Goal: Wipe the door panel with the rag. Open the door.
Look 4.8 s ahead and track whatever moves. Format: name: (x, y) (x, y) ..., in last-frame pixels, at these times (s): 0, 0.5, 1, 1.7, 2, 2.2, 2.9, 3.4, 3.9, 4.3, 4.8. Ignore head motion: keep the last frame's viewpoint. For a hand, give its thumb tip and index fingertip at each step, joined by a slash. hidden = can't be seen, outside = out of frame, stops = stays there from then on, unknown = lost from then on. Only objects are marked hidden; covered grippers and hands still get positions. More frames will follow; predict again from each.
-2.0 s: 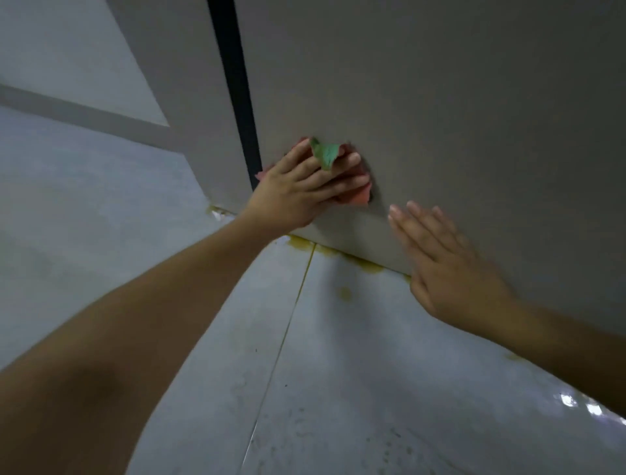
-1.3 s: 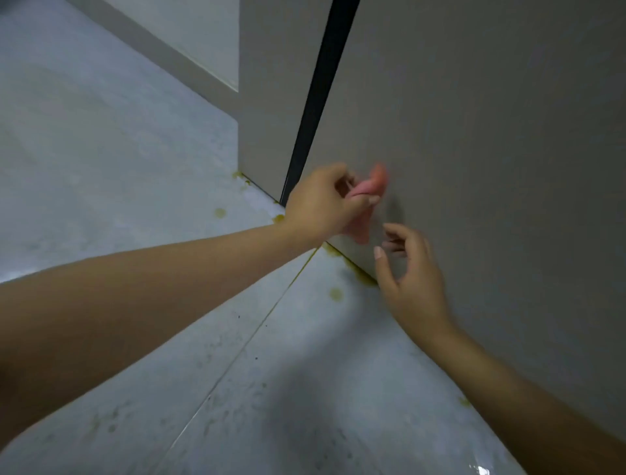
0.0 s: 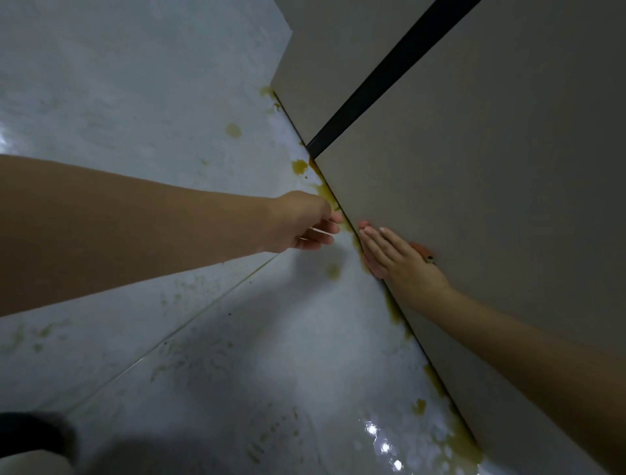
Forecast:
green and pink rag: (393, 251) (412, 265) (439, 337) (475, 387) (473, 398) (453, 369) (533, 472) outside outside (438, 461) (414, 390)
left hand: (325, 214)/(341, 220) (322, 240)/(338, 250) (401, 285)/(403, 292) (529, 310)/(419, 242) (525, 319)/(418, 245) (523, 319)/(420, 245) (535, 355)/(443, 294) (558, 379)/(452, 297) (472, 411)/(448, 399) (447, 419)/(453, 394) (438, 369)/(436, 351)
right hand: (377, 269)/(354, 242) (378, 282)/(356, 252) (423, 350)/(400, 322) (461, 398)/(429, 369) (465, 411)/(431, 385) (443, 384)/(414, 358) outside/(492, 433) outside/(490, 460) outside/(451, 428) (439, 444)/(447, 388) (433, 402)/(454, 389)

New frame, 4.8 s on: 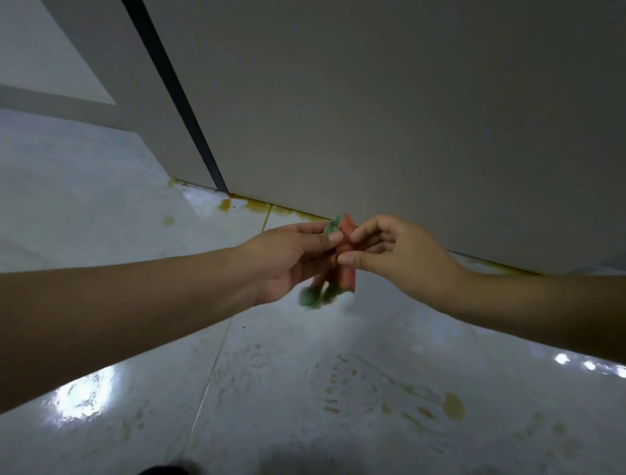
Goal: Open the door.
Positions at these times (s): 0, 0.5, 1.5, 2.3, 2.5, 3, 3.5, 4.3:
green and pink rag: (335, 264) (333, 245) (331, 259) (358, 254) (376, 243) (374, 234) (360, 205) hidden
left hand: (341, 238)/(349, 230) (319, 238)/(321, 235) (356, 227)/(365, 198) (353, 254)/(365, 234) (352, 242)/(344, 238) (347, 200)/(345, 216) (344, 177)/(350, 180) unknown
right hand: (335, 259)/(349, 240) (383, 225)/(384, 225) (359, 243)/(361, 235) (363, 212)/(358, 212) (366, 205)/(367, 201) (369, 182)/(376, 188) (363, 146)/(372, 158) unknown

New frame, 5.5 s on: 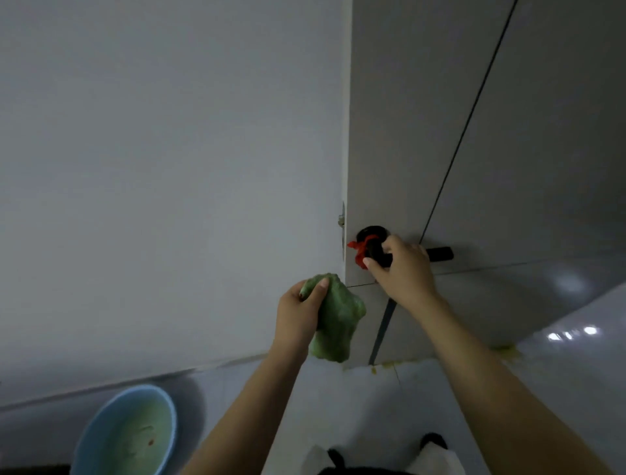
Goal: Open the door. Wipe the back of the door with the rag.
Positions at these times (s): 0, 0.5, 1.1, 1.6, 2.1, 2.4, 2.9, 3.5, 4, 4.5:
green and pink rag: (335, 316) (349, 334) outside outside outside outside hidden hidden hidden hidden
beige door with black handle: (479, 186) (526, 208) outside hidden hidden hidden hidden hidden hidden hidden
left hand: (326, 277)/(332, 281) (347, 287)/(353, 293) outside outside outside outside unknown
right hand: (364, 256)/(382, 248) (387, 294)/(405, 290) outside outside outside unknown

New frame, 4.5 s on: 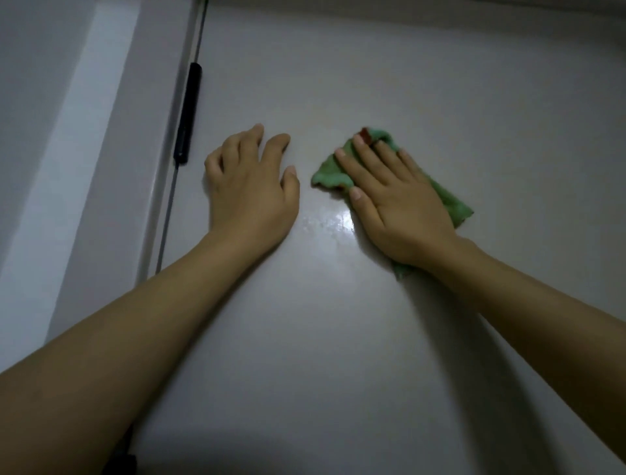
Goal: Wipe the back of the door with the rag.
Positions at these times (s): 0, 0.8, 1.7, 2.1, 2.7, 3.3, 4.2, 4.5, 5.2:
green and pink rag: (389, 194) (469, 227) (580, 234) outside outside outside outside outside outside
left hand: (285, 166)/(279, 131) (384, 175)/(381, 136) (478, 177)/(451, 135) (532, 178)/(512, 137) (539, 178)/(516, 139) (603, 203)/(578, 158) outside outside outside
right hand: (351, 186)/(341, 141) (427, 228)/(416, 183) (542, 240)/(517, 200) (594, 235)/(576, 193) outside/(613, 162) outside outside outside outside

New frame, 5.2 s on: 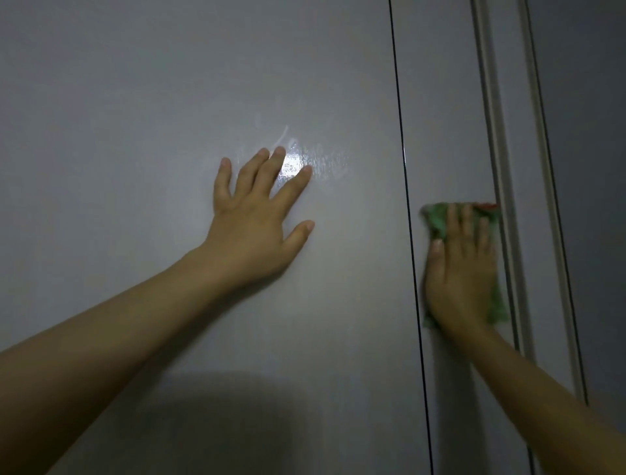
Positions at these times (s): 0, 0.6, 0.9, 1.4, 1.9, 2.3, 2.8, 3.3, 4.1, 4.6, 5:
green and pink rag: (464, 261) (409, 263) (380, 253) (312, 259) (278, 249) (246, 245) (144, 254) (60, 289) outside outside outside
left hand: (311, 217)/(307, 158) (315, 216)/(307, 155) (315, 217)/(308, 157) (169, 199)/(177, 154) (166, 200)/(179, 151) (146, 211)/(160, 161) outside outside outside outside outside
right hand: (439, 240)/(455, 208) (377, 265)/(376, 222) (350, 249)/(358, 205) (275, 272)/(269, 222) (247, 269)/(228, 223) (210, 265)/(192, 218) (106, 285)/(84, 239) (18, 326)/(8, 268) outside outside outside

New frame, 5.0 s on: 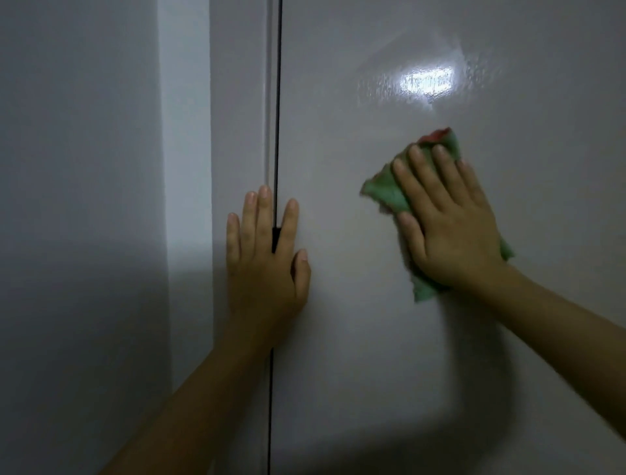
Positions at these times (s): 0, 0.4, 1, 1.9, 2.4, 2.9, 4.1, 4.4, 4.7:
green and pink rag: (434, 211) (468, 211) (545, 198) outside outside outside outside outside outside
left hand: (297, 246)/(285, 197) (298, 244)/(286, 197) (371, 216)/(362, 171) (504, 247)/(497, 194) (592, 255)/(592, 202) (622, 268)/(616, 215) outside outside outside
right hand: (403, 203)/(405, 155) (431, 208)/(432, 160) (522, 180)/(559, 141) outside outside outside outside outside outside

